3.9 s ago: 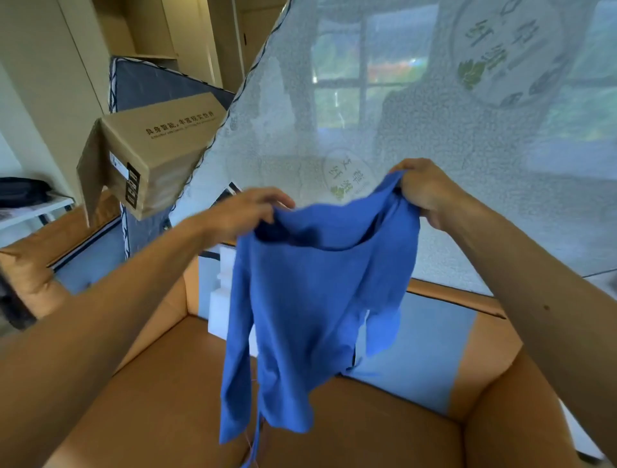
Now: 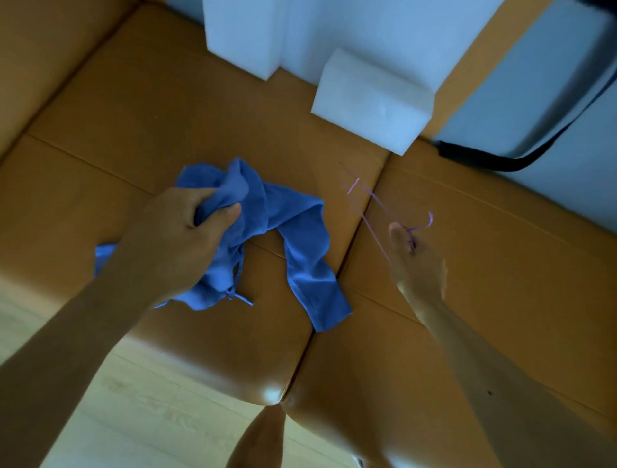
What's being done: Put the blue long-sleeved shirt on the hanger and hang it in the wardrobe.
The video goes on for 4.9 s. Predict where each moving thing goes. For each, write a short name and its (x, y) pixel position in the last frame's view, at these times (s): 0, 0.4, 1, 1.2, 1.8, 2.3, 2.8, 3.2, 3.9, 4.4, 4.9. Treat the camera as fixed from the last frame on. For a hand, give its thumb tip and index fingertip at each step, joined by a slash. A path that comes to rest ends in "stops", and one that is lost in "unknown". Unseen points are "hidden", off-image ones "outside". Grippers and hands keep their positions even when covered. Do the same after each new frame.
blue long-sleeved shirt: (246, 236) (368, 265) hidden hidden hidden hidden hidden hidden hidden hidden hidden
purple wire hanger: (390, 227) outside hidden hidden hidden hidden hidden hidden hidden hidden hidden

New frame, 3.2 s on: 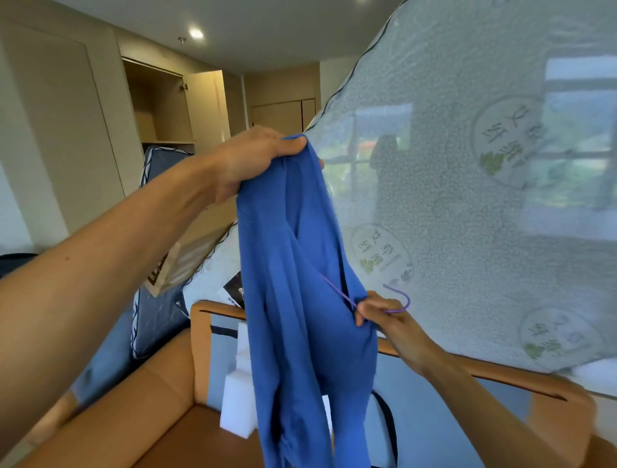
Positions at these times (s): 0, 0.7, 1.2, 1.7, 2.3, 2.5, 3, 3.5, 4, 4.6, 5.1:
blue long-sleeved shirt: (308, 318) (345, 361) (347, 365) (332, 371) (318, 393) (311, 395) (299, 404) (353, 400) (346, 348) (340, 356) (381, 341)
purple wire hanger: (349, 301) (385, 264) (380, 271) (375, 282) (332, 302) (318, 310) (307, 311) (353, 282) (351, 219) (341, 225) (402, 203)
left hand: (308, 140)/(316, 166) (260, 216)/(258, 226) (239, 208)/(241, 213) (279, 217)/(267, 239) (260, 246)/(239, 248) (267, 255)/(241, 255) (265, 266)/(250, 267) (301, 274)/(282, 293) (276, 212)/(266, 232) (263, 215)/(265, 224) (254, 216)/(264, 235)
right hand: (358, 303)/(362, 326) (395, 258)/(422, 280) (392, 264)/(424, 286) (387, 275)/(424, 287) (336, 301)/(375, 308) (328, 306)/(360, 310) (319, 306)/(348, 309) (355, 258)/(399, 271) (469, 249)/(459, 184) (482, 208)/(469, 243) (507, 204)/(531, 234)

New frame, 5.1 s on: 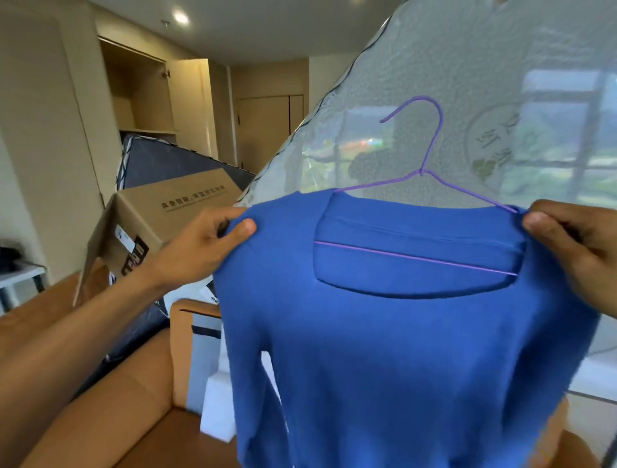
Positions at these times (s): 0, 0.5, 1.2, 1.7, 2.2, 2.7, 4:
blue long-sleeved shirt: (395, 352) (434, 351) outside outside hidden outside outside
purple wire hanger: (419, 207) (464, 197) (272, 354) outside hidden outside outside
left hand: (258, 216)/(266, 236) (289, 203)/(286, 166) (147, 334)/(133, 376) outside unknown
right hand: (528, 212)/(547, 244) (581, 210)/(598, 246) (391, 334)/(372, 325) outside unknown

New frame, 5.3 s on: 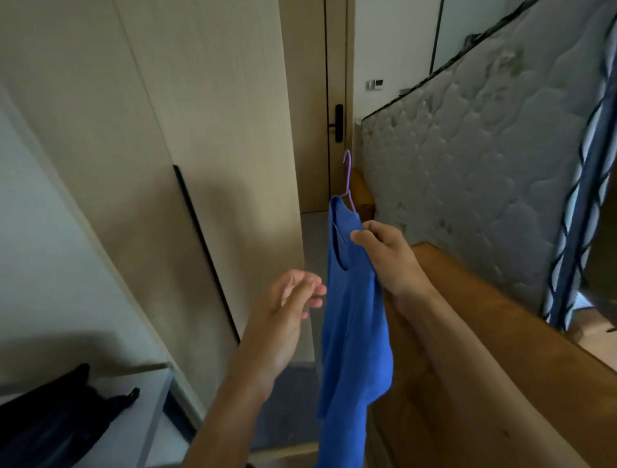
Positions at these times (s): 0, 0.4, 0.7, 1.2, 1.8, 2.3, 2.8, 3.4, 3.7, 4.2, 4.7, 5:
blue long-sleeved shirt: (355, 333) (351, 237) (347, 210) (348, 167) (313, 154) (249, 136) (185, 102) (163, 113) (184, 111) hidden hidden hidden
purple wire hanger: (347, 203) (333, 144) (327, 127) (328, 113) (296, 105) (242, 88) (175, 49) (150, 59) (169, 55) hidden hidden hidden
left wooden wardrobe door: (231, 164) (231, 164) (231, 164) (231, 164) (231, 164) (231, 164) (231, 164) (231, 164) (231, 164) (231, 164) (231, 164) (176, 76)
left hand: (311, 277)/(326, 285) (316, 176)/(324, 186) (321, 155)/(326, 161) (333, 134)/(337, 137) (290, 115)/(294, 117) (255, 101)/(255, 106) (216, 81)/(219, 84) (216, 84)/(214, 90) (213, 80)/(215, 83) (255, 46)/(252, 50) (278, 3)/outside (268, 8)/(268, 12)
right hand: (352, 230)/(367, 247) (338, 159)/(343, 164) (333, 143)/(336, 145) (335, 125)/(335, 125) (305, 112)/(309, 116) (251, 96)/(255, 98) (181, 54)/(178, 55) (159, 64)/(154, 67) (169, 58)/(166, 59) (261, 100)/(258, 99) (306, 94)/(308, 88) (301, 100)/(289, 98)

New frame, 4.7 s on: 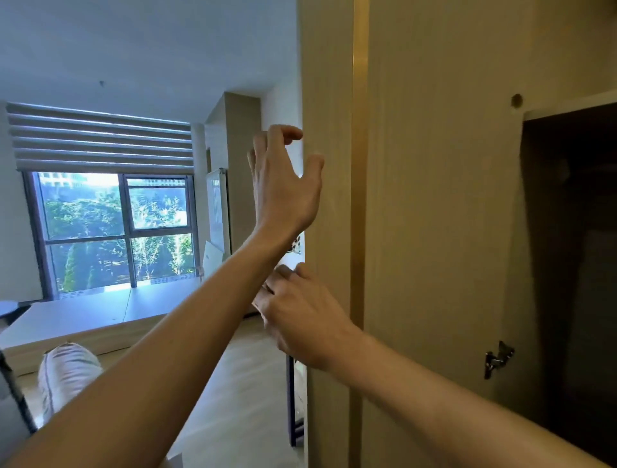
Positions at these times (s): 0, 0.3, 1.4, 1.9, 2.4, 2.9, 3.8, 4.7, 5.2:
left wooden wardrobe door: (415, 232) (397, 237) outside outside outside outside stops
left hand: (316, 154)/(301, 137) (329, 165)/(320, 173) outside outside outside outside unknown
right hand: (273, 318)/(264, 304) (280, 318)/(298, 305) outside outside outside unknown

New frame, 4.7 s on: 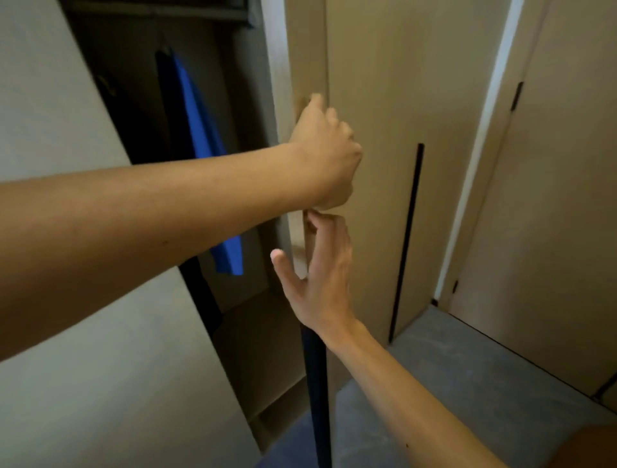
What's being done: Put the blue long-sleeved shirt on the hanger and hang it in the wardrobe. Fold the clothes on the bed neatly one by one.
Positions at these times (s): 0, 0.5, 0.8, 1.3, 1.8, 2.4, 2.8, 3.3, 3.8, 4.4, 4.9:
right wooden wardrobe door: (310, 222) (274, 207) (260, 198) (256, 183) (236, 179) hidden hidden hidden hidden hidden hidden
left hand: (342, 174)/(326, 164) (201, 183)/(217, 142) (162, 164)/(202, 130) (156, 159)/(193, 128) (140, 154)/(174, 125) unknown
right hand: (278, 244)/(304, 211) (191, 225)/(187, 200) (172, 223)/(167, 193) (172, 224)/(164, 191) (163, 233)/(161, 192) outside unknown

